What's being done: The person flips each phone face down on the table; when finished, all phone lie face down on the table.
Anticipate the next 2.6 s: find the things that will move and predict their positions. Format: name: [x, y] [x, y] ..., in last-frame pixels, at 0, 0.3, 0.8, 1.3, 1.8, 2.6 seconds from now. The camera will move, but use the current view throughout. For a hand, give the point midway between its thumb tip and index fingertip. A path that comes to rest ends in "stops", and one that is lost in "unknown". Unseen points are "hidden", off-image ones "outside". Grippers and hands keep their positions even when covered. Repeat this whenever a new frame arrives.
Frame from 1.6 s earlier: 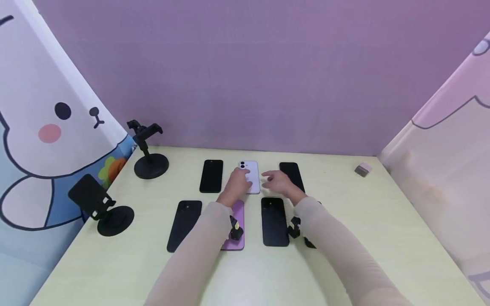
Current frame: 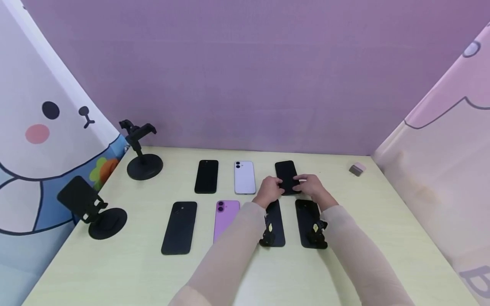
left hand: [282, 186] [283, 186] [287, 183] [289, 178] [289, 173] [280, 183]

